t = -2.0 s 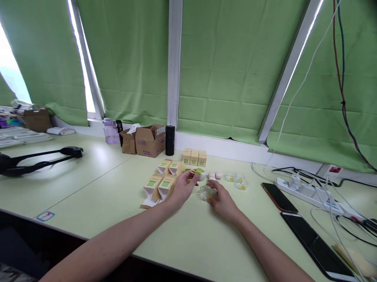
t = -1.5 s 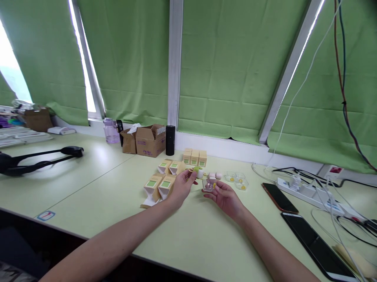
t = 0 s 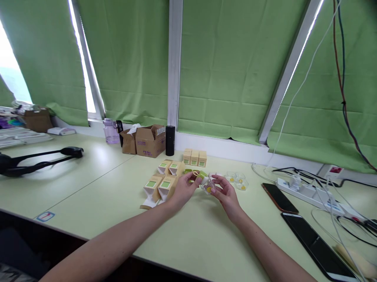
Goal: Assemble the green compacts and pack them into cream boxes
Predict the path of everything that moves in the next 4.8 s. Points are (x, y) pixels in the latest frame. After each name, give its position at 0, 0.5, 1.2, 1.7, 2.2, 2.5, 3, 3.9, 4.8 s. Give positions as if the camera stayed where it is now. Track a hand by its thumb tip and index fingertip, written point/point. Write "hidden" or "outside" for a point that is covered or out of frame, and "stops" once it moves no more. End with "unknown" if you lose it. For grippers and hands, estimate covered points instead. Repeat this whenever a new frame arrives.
green compact lid with ring: (200, 177) (203, 179) (204, 180) (204, 182) (207, 183) (208, 182) (209, 182) (212, 180) (208, 184)
left hand: (204, 178)/(203, 175) (206, 181)/(205, 178) (206, 183)/(204, 178) (208, 185)/(206, 181) (206, 183)/(204, 176) (208, 189)/(205, 177) (209, 191)/(207, 179) (208, 188)/(205, 176) (210, 193)/(208, 176)
right hand: (212, 189)/(213, 177) (211, 188)/(213, 178) (210, 188)/(212, 178) (208, 192)/(210, 179) (209, 191)/(211, 177) (212, 188)/(213, 177) (212, 187)/(212, 178) (221, 181)/(216, 176) (211, 193)/(215, 175)

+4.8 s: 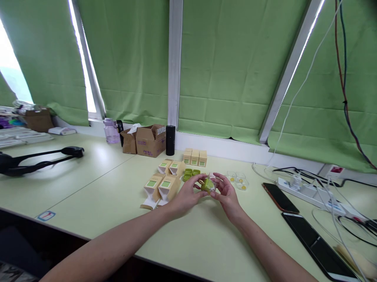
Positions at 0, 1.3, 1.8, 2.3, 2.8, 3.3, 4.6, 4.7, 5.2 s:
green compact lid with ring: (208, 184) (204, 192) stops
clear plastic compact base: (211, 187) (204, 199) stops
cream box with green label: (167, 186) (167, 186) (167, 186) (167, 186) (167, 197) (175, 183) (211, 183) (209, 187) (205, 186)
left hand: (210, 192)/(208, 176) (203, 200)/(208, 189) (197, 183)/(198, 173) (177, 182)/(173, 175) (179, 187)/(176, 180) (177, 186)/(177, 176) (197, 183)/(203, 169) (195, 182)/(202, 174) (197, 186)/(200, 183)
right hand: (211, 192)/(215, 175) (217, 184)/(218, 176) (219, 183)/(219, 177) (215, 182)/(215, 182) (217, 180)/(219, 187) (219, 178)/(219, 184) (214, 191)/(215, 175) (214, 193)/(213, 177) (217, 188)/(219, 174)

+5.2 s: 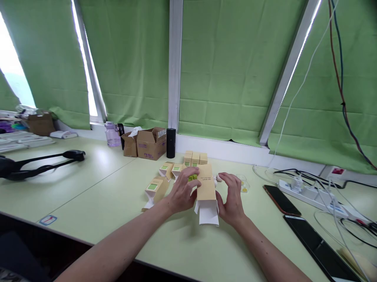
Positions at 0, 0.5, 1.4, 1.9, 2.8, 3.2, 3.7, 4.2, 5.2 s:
cream box with green label: (206, 190) (196, 165) (206, 175) (209, 176) (207, 179) (207, 179) (207, 179) (211, 179) (206, 177)
left hand: (199, 189)/(201, 186) (198, 178)/(193, 165) (203, 179)/(198, 169) (203, 183)/(198, 171) (206, 186)/(205, 176) (206, 186)/(206, 176) (206, 187)/(205, 177) (212, 204)/(208, 172) (206, 188)/(203, 174)
right hand: (218, 191)/(220, 176) (218, 191)/(221, 176) (212, 195)/(212, 178) (216, 189)/(215, 177) (215, 189)/(213, 178) (214, 188)/(213, 177) (213, 186)/(212, 178) (216, 184)/(215, 175) (213, 190)/(212, 178)

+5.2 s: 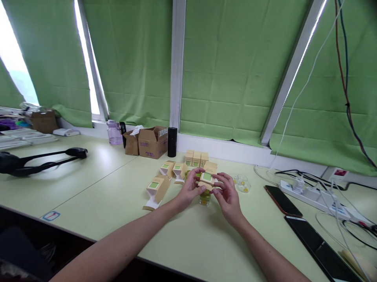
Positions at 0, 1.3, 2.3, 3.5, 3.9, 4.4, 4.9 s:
green compact lid with ring: (205, 194) (205, 194) (205, 194) (205, 194) (206, 193) (215, 190) (215, 190)
clear plastic compact base: (204, 201) (204, 201) (204, 201) (204, 201) (205, 200) (214, 197) (214, 196)
cream box with green label: (208, 176) (208, 176) (207, 175) (200, 172) (197, 175) (204, 190) (204, 191)
left hand: (208, 187)/(204, 173) (209, 186)/(208, 175) (208, 184)/(206, 177) (200, 176)/(190, 164) (196, 177)/(190, 164) (204, 194)/(201, 177) (200, 185)/(199, 178)
right hand: (215, 189)/(213, 177) (213, 188)/(213, 178) (213, 187)/(211, 179) (209, 198)/(206, 181) (210, 200)/(207, 190) (217, 195)/(216, 186) (218, 194)/(216, 187)

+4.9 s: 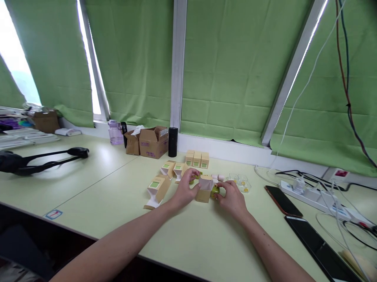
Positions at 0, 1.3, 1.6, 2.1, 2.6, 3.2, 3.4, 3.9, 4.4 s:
green compact lid with ring: (215, 190) (225, 176) (218, 177) (216, 182) (212, 187) (209, 191) (208, 192) stops
clear plastic compact base: (214, 196) (220, 178) (213, 179) (211, 184) (208, 190) (206, 194) hidden hidden hidden
cream box with green label: (204, 190) (206, 193) (207, 196) stops
left hand: (201, 184)/(200, 178) (196, 189)/(203, 173) (198, 192)/(206, 174) (198, 191)/(207, 175) (198, 190)/(206, 176) (198, 191)/(206, 176) (198, 190)/(206, 176) (198, 191)/(206, 175) (199, 188)/(206, 175)
right hand: (218, 194)/(216, 187) (224, 181)/(226, 175) (221, 184)/(223, 173) (218, 188)/(216, 177) (214, 195)/(213, 186) (213, 187)/(211, 191) (212, 189)/(210, 192) (210, 189)/(207, 193) (223, 183)/(218, 182)

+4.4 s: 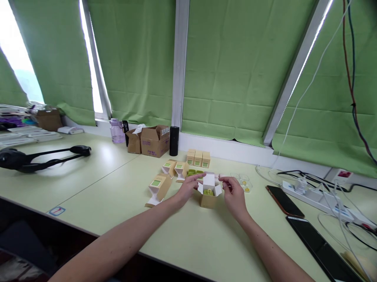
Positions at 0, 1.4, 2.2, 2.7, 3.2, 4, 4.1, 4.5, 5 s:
left hand: (200, 186)/(207, 174) (210, 189)/(206, 177) (210, 189)/(207, 177) (210, 188)/(205, 175) (208, 190)/(207, 186) (207, 190)/(207, 186) (207, 189)/(207, 186) (204, 188)/(206, 190) (204, 192)/(205, 194)
right hand: (224, 182)/(219, 181) (220, 189)/(220, 180) (212, 188)/(216, 181) (212, 189)/(215, 182) (213, 190)/(215, 182) (214, 192)/(214, 189) (215, 192)/(214, 190) (215, 194)/(215, 193) (216, 196)/(215, 197)

